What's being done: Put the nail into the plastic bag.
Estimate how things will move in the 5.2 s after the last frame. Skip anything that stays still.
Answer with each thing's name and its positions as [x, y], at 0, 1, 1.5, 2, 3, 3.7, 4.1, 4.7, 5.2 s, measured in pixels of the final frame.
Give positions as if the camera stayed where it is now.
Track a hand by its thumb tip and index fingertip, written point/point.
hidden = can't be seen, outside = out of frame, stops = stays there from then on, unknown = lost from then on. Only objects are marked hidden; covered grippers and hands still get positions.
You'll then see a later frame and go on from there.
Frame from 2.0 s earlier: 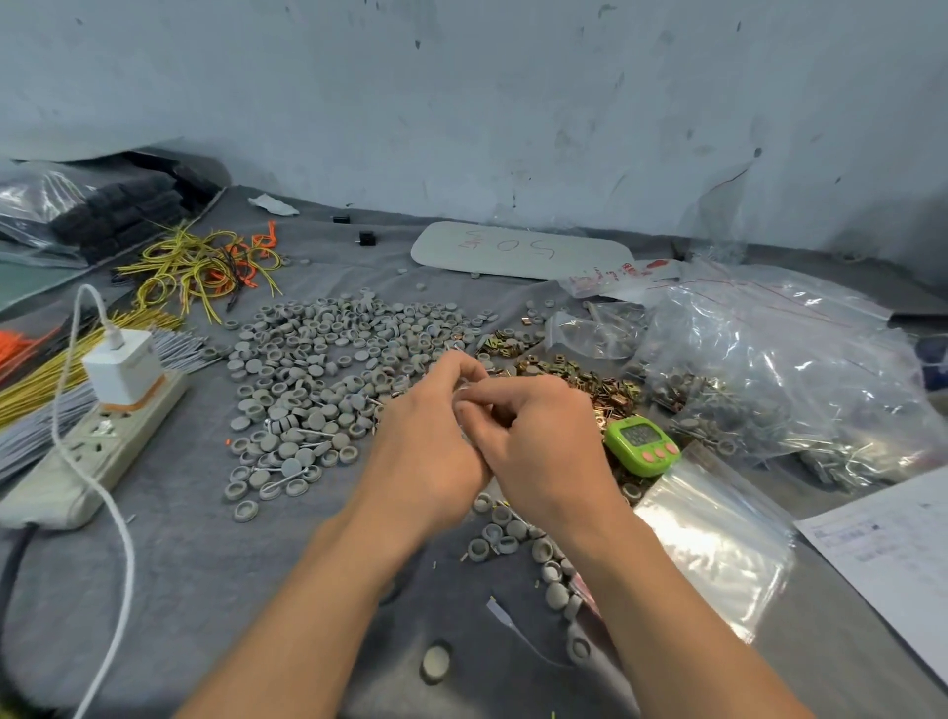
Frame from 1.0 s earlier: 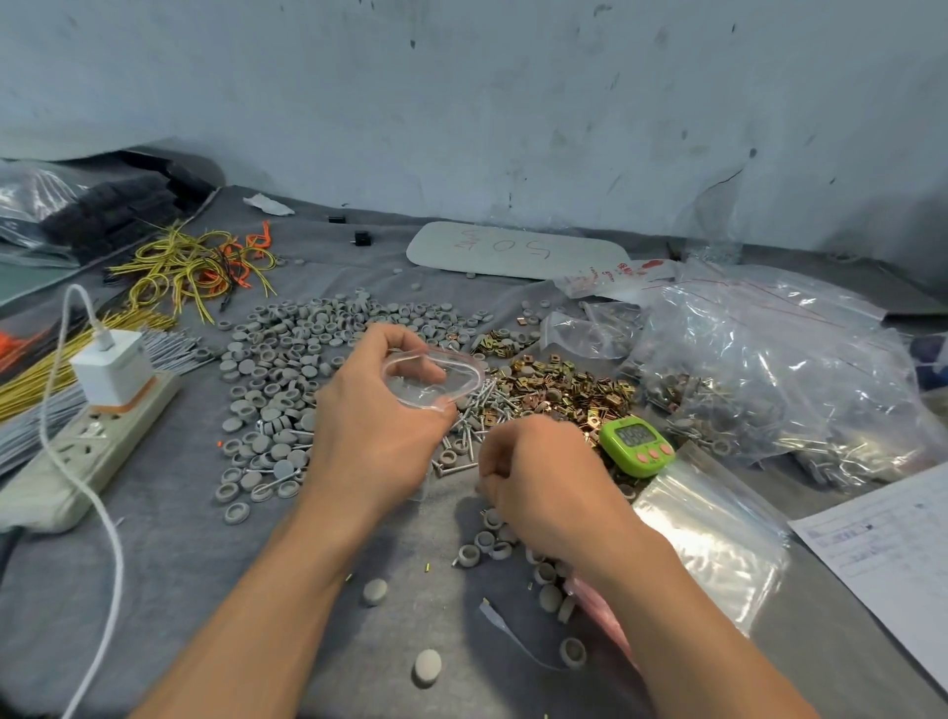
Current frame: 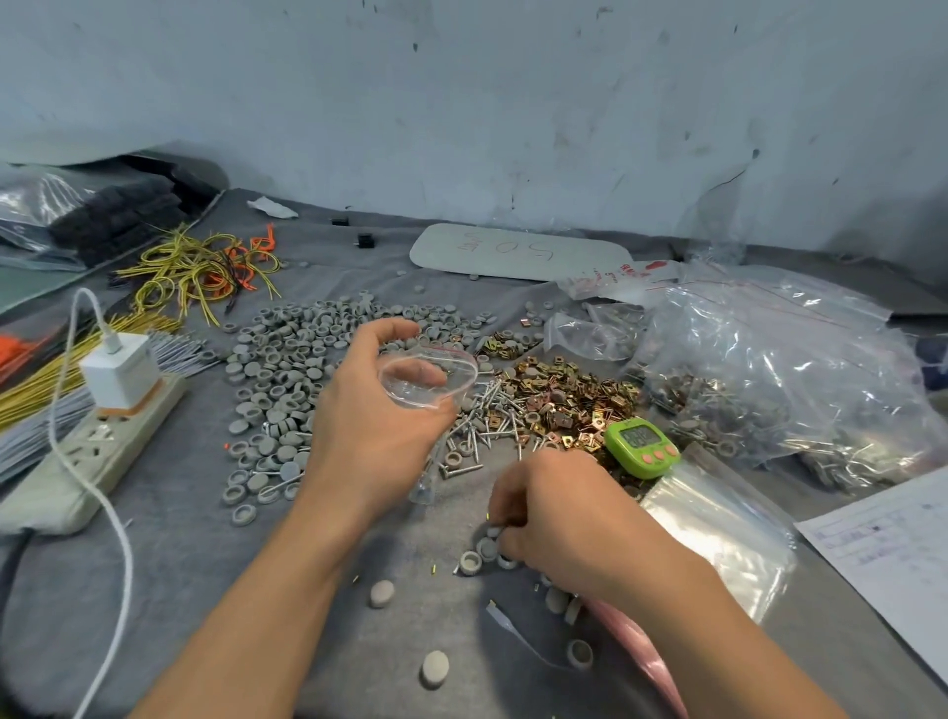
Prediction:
small clear zip bag: [428, 406] [478, 411] [439, 393] [442, 397] [473, 409] [399, 380] [418, 384] [438, 388] [461, 397]
left hand: [457, 398]/[424, 328] [500, 434]/[480, 346] [459, 407]/[436, 335] [462, 409]/[443, 338] [490, 428]/[488, 355] [430, 386]/[395, 320] [445, 399]/[415, 323] [465, 408]/[442, 331] [489, 425]/[469, 333]
right hand: [503, 532]/[497, 527] [520, 373]/[504, 376] [488, 529]/[497, 531] [527, 530]/[508, 527] [481, 384]/[477, 407] [493, 545]/[485, 539] [518, 484]/[509, 495] [522, 438]/[505, 444] [519, 365]/[508, 360]

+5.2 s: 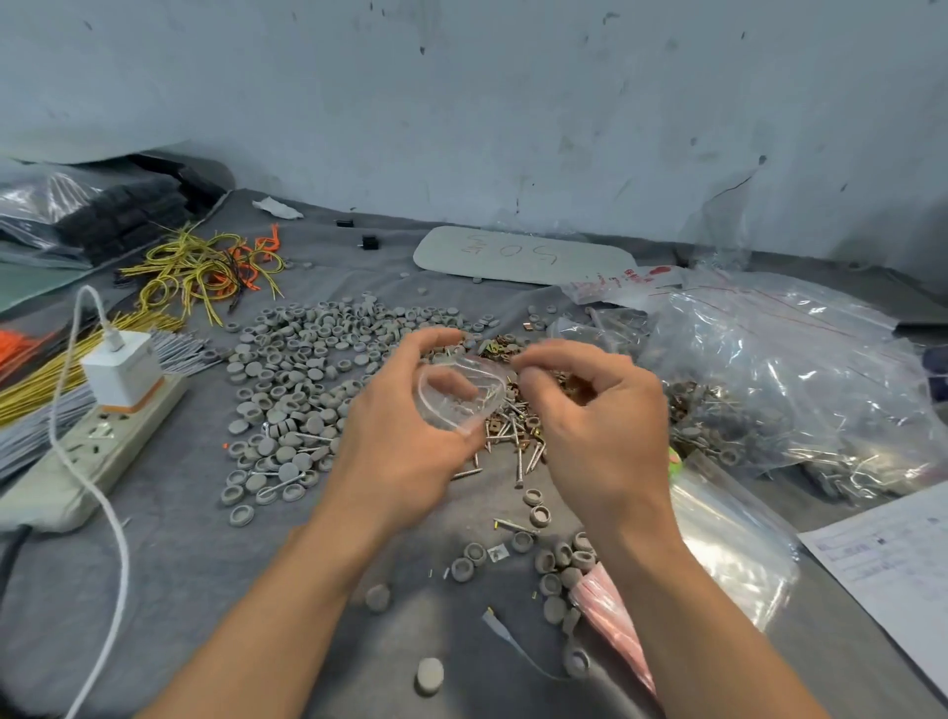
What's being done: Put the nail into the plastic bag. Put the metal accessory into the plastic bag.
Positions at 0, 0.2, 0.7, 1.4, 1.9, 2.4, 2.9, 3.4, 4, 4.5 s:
small clear zip bag: [461, 400] [423, 405] [400, 391] [480, 415] [518, 434] [543, 415] [526, 418] [541, 418] stops
left hand: [489, 429]/[470, 336] [445, 395]/[415, 319] [407, 360]/[385, 314] [492, 456]/[498, 330] [469, 407]/[447, 361] [476, 465]/[489, 404] [485, 424]/[492, 423] [495, 471]/[508, 400] [490, 498]/[504, 409] [482, 511]/[506, 408]
right hand: [520, 369]/[509, 364] [498, 472]/[477, 468] [492, 552]/[469, 544] [520, 386]/[500, 383] [557, 395]/[534, 404] [598, 376]/[578, 376] [600, 384]/[561, 384] [605, 383]/[582, 374] [613, 391]/[591, 398] [607, 388]/[588, 392]

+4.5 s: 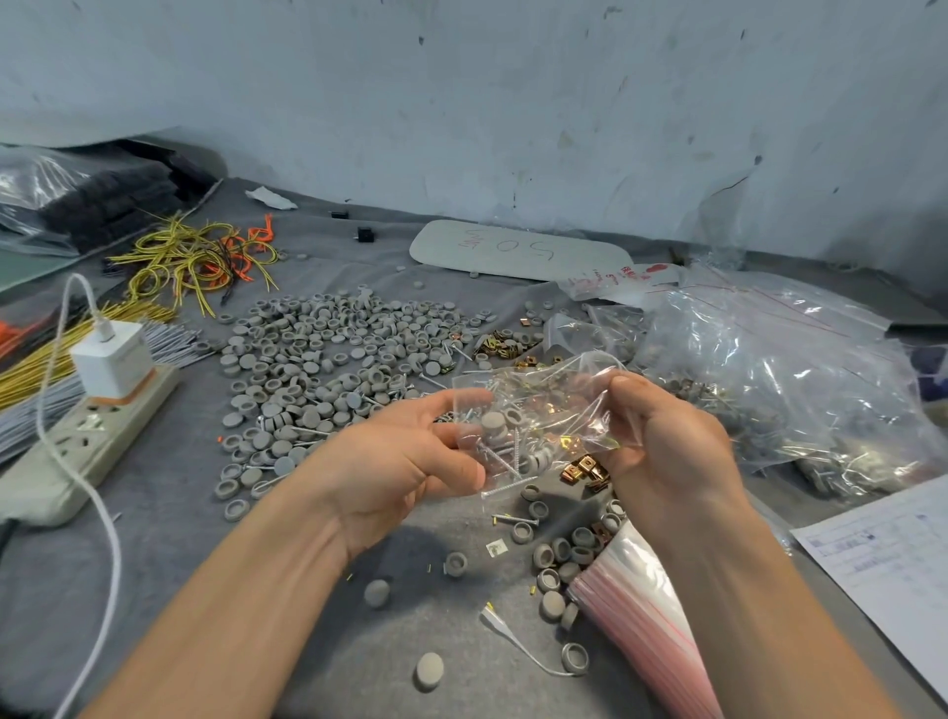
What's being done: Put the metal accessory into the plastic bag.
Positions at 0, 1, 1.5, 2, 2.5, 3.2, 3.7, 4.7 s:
small clear zip bag: [541, 421] [505, 425] [512, 425] [438, 356] [493, 458] [510, 447] [514, 486] [514, 486]
brass metal clip: hidden hidden hidden hidden [572, 456] [545, 427] [531, 427] [519, 420]
left hand: [483, 507]/[507, 404] [538, 500]/[506, 333] [469, 387]/[414, 275] [468, 384]/[433, 295] [458, 476]/[510, 371] [489, 473]/[536, 367] [528, 440]/[548, 407] [507, 450]/[527, 413]
right hand: [608, 385]/[590, 389] [513, 391]/[499, 402] [584, 360]/[525, 361] [483, 407]/[445, 349] [594, 472]/[557, 451] [555, 424]/[537, 423] [531, 427]/[522, 433] [525, 446]/[523, 420]

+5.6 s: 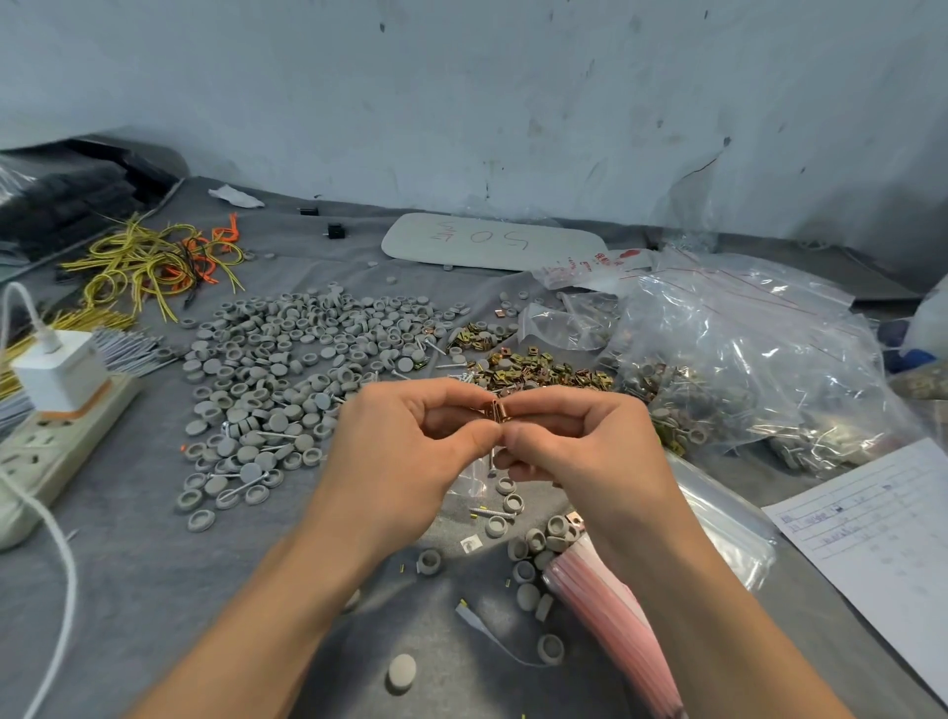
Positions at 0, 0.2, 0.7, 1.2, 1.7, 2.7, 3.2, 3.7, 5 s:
small clear zip bag: [468, 486] [468, 486] [468, 486] [468, 486] [468, 486] [468, 486] [468, 486] [468, 447] [454, 437]
brass metal clip: [498, 411] [496, 405] [499, 413] [517, 397] [509, 417] [508, 421] [513, 426] [505, 441] hidden
left hand: [497, 427]/[501, 404] [485, 414]/[495, 390] [485, 415]/[511, 402] [477, 400]/[481, 400] [507, 427]/[505, 403] [502, 424]/[500, 423] [490, 441]/[498, 403] [458, 470]/[481, 354] [442, 449]/[451, 390]
right hand: [502, 437]/[493, 414] [500, 444]/[493, 402] [500, 427]/[497, 406] [511, 413]/[507, 413] [499, 426]/[492, 446] [503, 452]/[492, 413] [507, 454]/[499, 429] [509, 443]/[500, 446] [532, 423]/[508, 410]

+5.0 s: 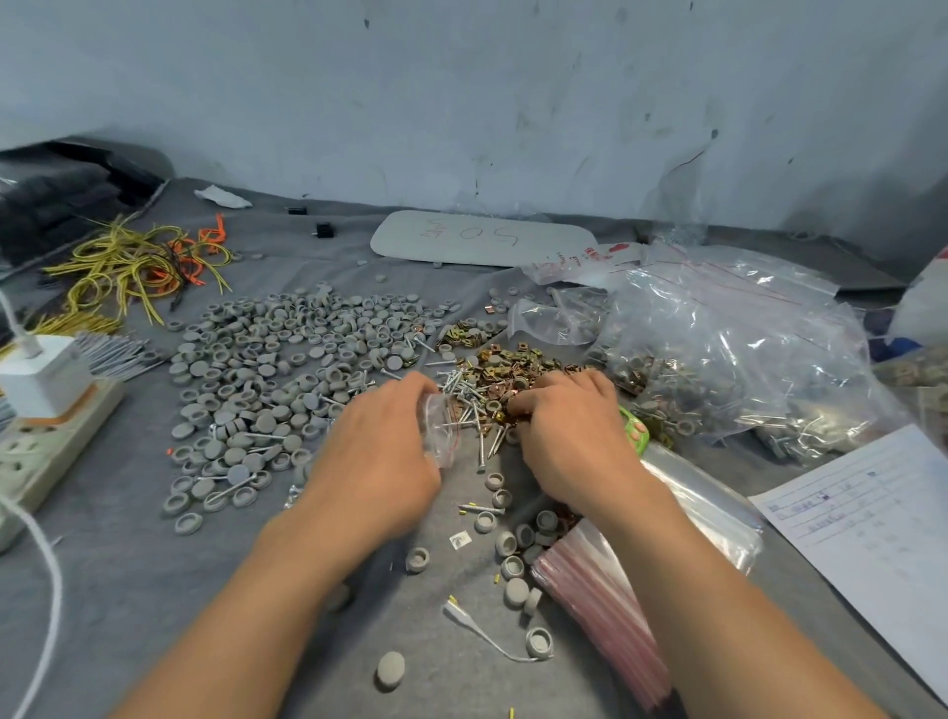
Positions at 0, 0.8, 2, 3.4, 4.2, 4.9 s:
small clear zip bag: [437, 433] [412, 415] [432, 425] [320, 370] [401, 407] [301, 367]
left hand: [431, 445]/[439, 387] [420, 428]/[417, 393] [440, 449]/[447, 392] [382, 393]/[376, 345] [440, 439]/[437, 394] [389, 379]/[368, 351]
right hand: [521, 418]/[498, 406] [482, 411]/[477, 404] [492, 510]/[490, 510] [479, 425]/[478, 424] [461, 372]/[440, 392] [493, 413]/[472, 412]

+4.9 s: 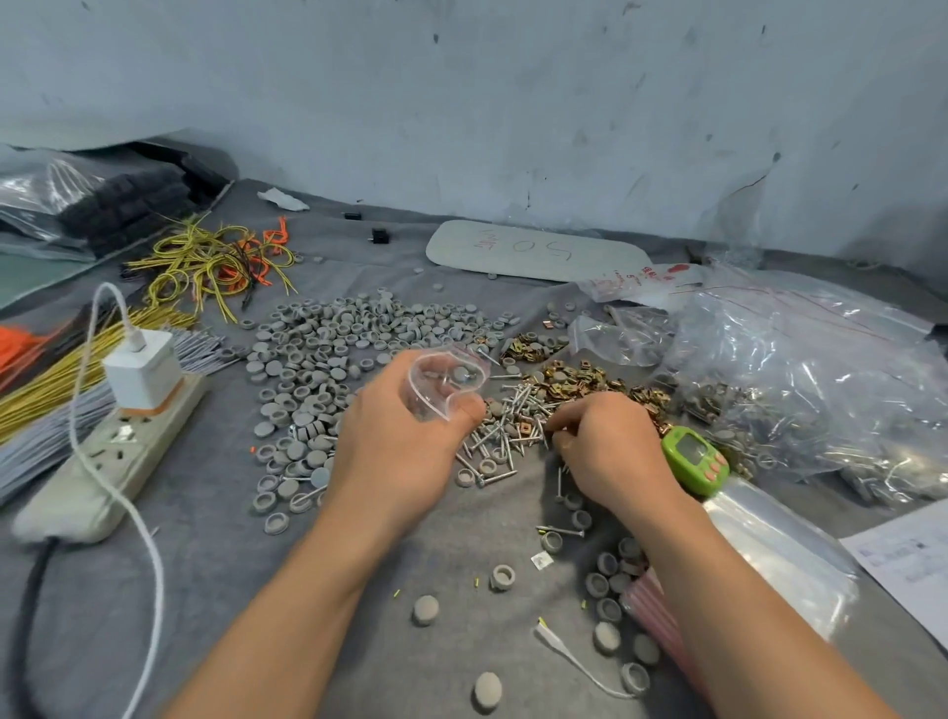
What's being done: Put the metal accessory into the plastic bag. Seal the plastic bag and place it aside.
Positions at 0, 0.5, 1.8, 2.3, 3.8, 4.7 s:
small clear zip bag: [446, 387] [460, 396] [549, 463] [556, 473] [562, 474] [563, 460]
left hand: [481, 394]/[463, 366] [488, 411]/[473, 376] [523, 404]/[515, 401] [538, 421]/[533, 408] [570, 415]/[577, 416] [528, 396]/[543, 397]
right hand: [564, 432]/[541, 429] [555, 411]/[549, 420] [594, 396]/[587, 389] [596, 417]/[596, 438] [573, 414]/[570, 421] [606, 404]/[619, 408]

